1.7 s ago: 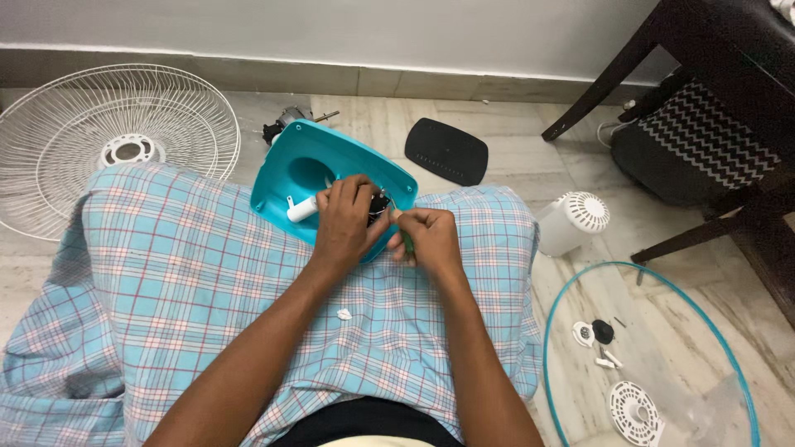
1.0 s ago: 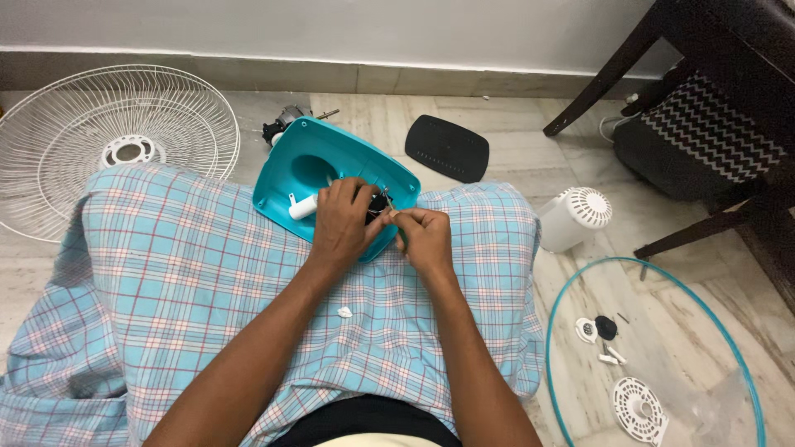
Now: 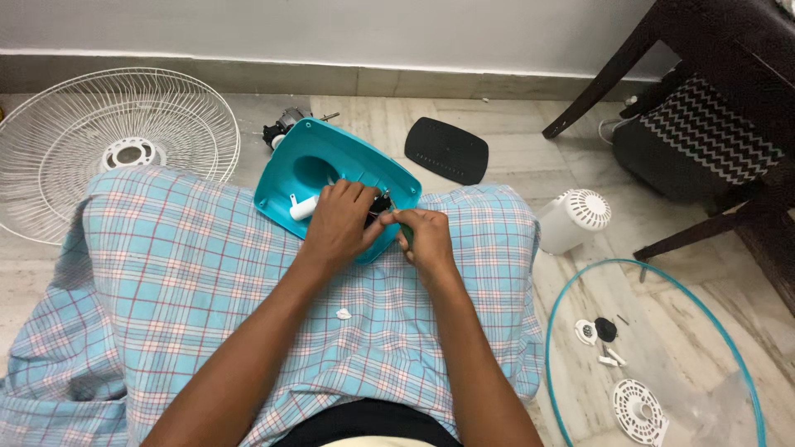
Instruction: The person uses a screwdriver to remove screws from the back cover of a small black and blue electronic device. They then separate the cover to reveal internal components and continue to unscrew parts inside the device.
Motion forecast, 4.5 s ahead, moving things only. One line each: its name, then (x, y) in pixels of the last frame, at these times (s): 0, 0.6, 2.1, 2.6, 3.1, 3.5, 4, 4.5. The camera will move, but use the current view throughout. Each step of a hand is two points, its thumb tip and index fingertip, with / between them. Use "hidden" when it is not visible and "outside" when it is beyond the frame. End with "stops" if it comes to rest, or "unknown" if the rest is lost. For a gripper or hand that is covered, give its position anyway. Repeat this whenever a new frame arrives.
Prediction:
green-handled screwdriver: (404, 228) (402, 224) (399, 208) (400, 212) (400, 208) (400, 209) (395, 206) (401, 207)
left hand: (385, 220)/(375, 194) (387, 165)/(372, 150) (382, 155)/(373, 155) stops
right hand: (398, 209)/(384, 220) (400, 207)/(381, 216) (395, 205)/(385, 228) (399, 210)/(387, 211) (402, 211)/(396, 215) (402, 205)/(387, 210) (403, 220)/(405, 217) (406, 206)/(410, 227)

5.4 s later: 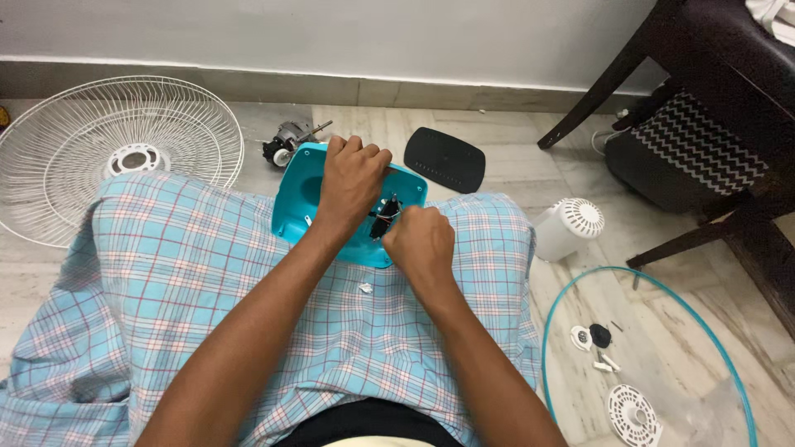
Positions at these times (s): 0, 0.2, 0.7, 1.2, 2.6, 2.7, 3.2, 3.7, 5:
green-handled screwdriver: (400, 214) (402, 211) (412, 219) (415, 222) (417, 222) (412, 218) (408, 219) (404, 217) (403, 213)
left hand: (390, 164)/(381, 167) (392, 166)/(381, 168) (395, 167)/(380, 169) (392, 165)/(382, 169) (402, 212)/(384, 197) (403, 212)/(380, 202) (406, 209)/(378, 205) (405, 213)/(378, 205) (395, 210)/(380, 209)
right hand: (403, 224)/(407, 229) (405, 220)/(410, 230) (410, 219)/(407, 230) (414, 207)/(400, 223) (416, 220)/(405, 209) (409, 220)/(403, 208) (408, 218)/(397, 226) (405, 214)/(394, 223) (395, 215)/(409, 227)

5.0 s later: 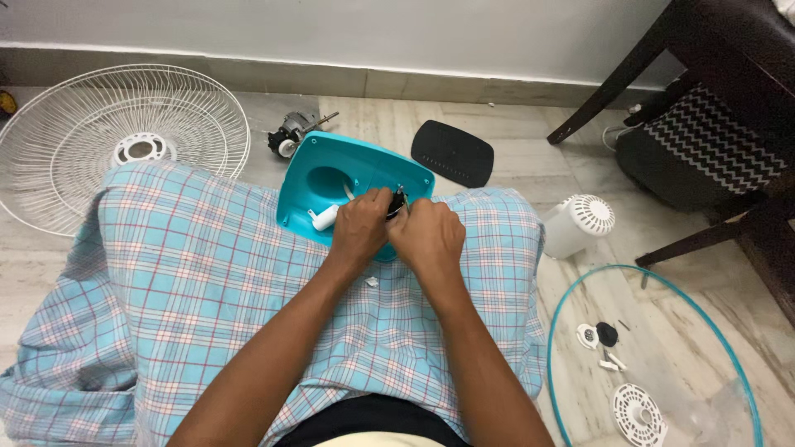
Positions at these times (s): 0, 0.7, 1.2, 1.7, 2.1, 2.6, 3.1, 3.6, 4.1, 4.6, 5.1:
green-handled screwdriver: (407, 209) (410, 214) (416, 223) (417, 225) (415, 227) (421, 217) (408, 211) (406, 208) (411, 213) (402, 205) (407, 211)
right hand: (400, 211)/(413, 223) (413, 212)/(407, 236) (416, 208)/(406, 229) (414, 210)/(406, 232) (411, 212)/(400, 233) (425, 202)/(404, 207) (407, 205)/(398, 219) (407, 210)/(398, 231) (414, 207)/(406, 216) (404, 209)/(411, 217) (404, 213)/(397, 224)

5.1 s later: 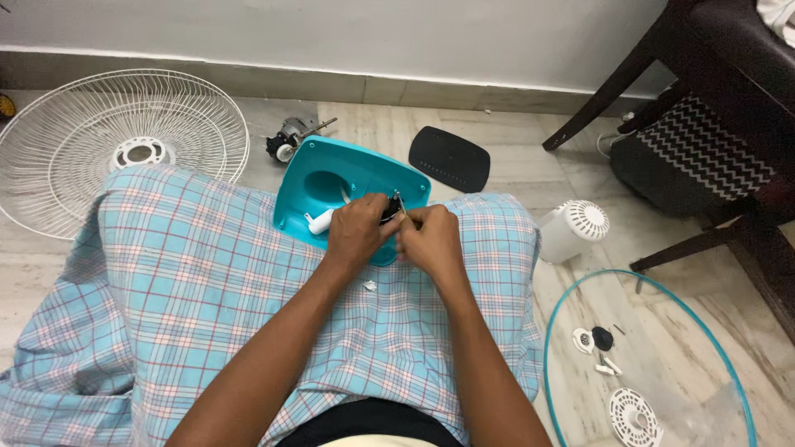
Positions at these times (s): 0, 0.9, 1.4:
right hand: (402, 217)/(395, 228) (410, 210)/(406, 222) (398, 208)/(399, 210)

